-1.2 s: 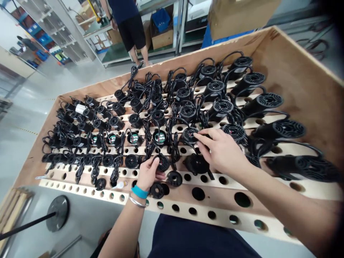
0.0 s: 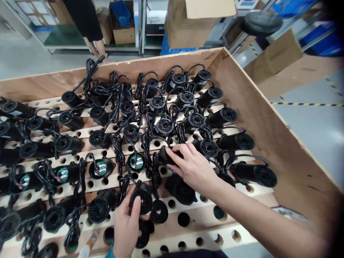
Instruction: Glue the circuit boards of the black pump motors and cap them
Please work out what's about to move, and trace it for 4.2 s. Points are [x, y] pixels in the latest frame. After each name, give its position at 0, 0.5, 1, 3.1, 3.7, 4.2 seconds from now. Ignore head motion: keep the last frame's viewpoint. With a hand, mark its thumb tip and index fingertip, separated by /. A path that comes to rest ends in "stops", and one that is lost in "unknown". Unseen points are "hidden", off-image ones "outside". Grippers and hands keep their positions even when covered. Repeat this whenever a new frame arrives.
left hand: [139, 194]/[136, 186] [138, 195]/[136, 186] [139, 195]/[138, 185] [131, 193]/[134, 202] [141, 180]/[116, 185] [140, 178]/[115, 183]
right hand: [170, 162]/[167, 151] [201, 150]/[202, 140] [193, 157]/[192, 154] outside [297, 209]/[284, 192] [299, 187]/[286, 179]

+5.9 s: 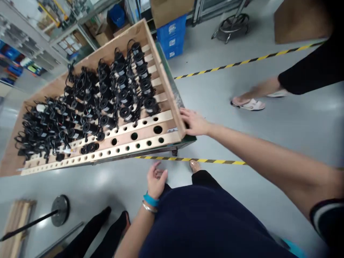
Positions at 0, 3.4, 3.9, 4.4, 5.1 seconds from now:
white 502 glue tube: hidden [93, 111] [94, 114] [95, 117] [94, 118]
left hand: [169, 169]/[163, 162] [93, 106]/[87, 110] stops
right hand: [177, 129]/[174, 117] [88, 110]/[94, 111] unknown

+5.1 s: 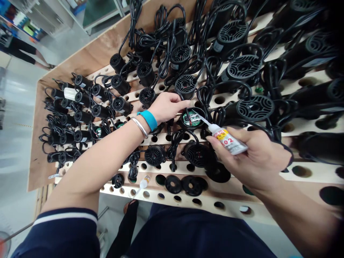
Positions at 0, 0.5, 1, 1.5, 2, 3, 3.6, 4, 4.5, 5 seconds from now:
white 502 glue tube: [226, 139] [225, 138] [220, 138] [220, 136] outside hidden outside hidden hidden hidden
round black motor cap: [218, 172] [218, 172] [218, 172] [218, 172] [218, 172] [218, 172] [218, 172] [218, 172] [228, 182] [247, 241]
left hand: [190, 102]/[180, 109] [190, 102]/[181, 109] [187, 104]/[180, 110] [187, 103]/[179, 109] [197, 99]/[187, 106] [197, 94]/[198, 94] [209, 94]/[197, 97] [191, 97]/[186, 106] [188, 108]/[177, 104] outside/[221, 200]

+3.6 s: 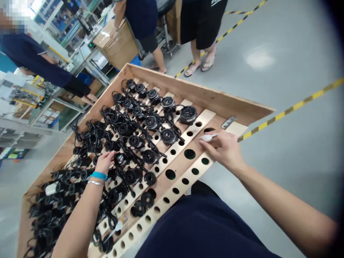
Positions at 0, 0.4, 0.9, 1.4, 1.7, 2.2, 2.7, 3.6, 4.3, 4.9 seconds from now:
round black motor cap: [150, 178] [150, 178] [148, 185] [126, 207] [125, 202] [128, 188] [111, 179] [121, 165] [126, 161] [125, 161]
left hand: [119, 150]/[117, 153] [120, 151]/[118, 157] [94, 169]/[95, 168] [115, 208]/[120, 196] [120, 206]/[124, 198] [126, 193]/[132, 193] [110, 179]/[109, 178] [127, 163]/[117, 165] [130, 158]/[122, 161] [129, 158]/[122, 162]

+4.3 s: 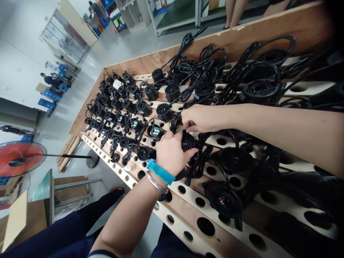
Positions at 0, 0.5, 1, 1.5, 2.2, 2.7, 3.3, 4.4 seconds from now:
round black motor cap: [188, 144] [187, 141] [187, 140] [190, 140] hidden hidden [183, 139] hidden
left hand: [197, 150]/[183, 136] [196, 148]/[181, 136] [198, 145]/[181, 141] [199, 146]/[181, 140] [197, 145]/[182, 139] [195, 147]/[182, 137] [200, 171]/[188, 144] [171, 180]/[183, 141]
right hand: [186, 129]/[189, 133] [186, 130]/[189, 134] [185, 131]/[188, 134] [186, 128]/[187, 128] [184, 134]/[192, 142] [185, 133]/[192, 140] [184, 133]/[196, 144] [184, 141]/[199, 145]

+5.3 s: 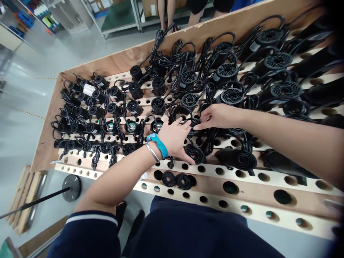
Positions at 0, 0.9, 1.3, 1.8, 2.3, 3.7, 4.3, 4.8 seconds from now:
right hand: [193, 128]/[204, 127] [205, 172]/[198, 161] [200, 173]/[191, 160] [237, 178]/[237, 163] [198, 138]/[191, 130] [217, 139]/[207, 125] [233, 135]/[236, 123] [230, 132]/[234, 126]

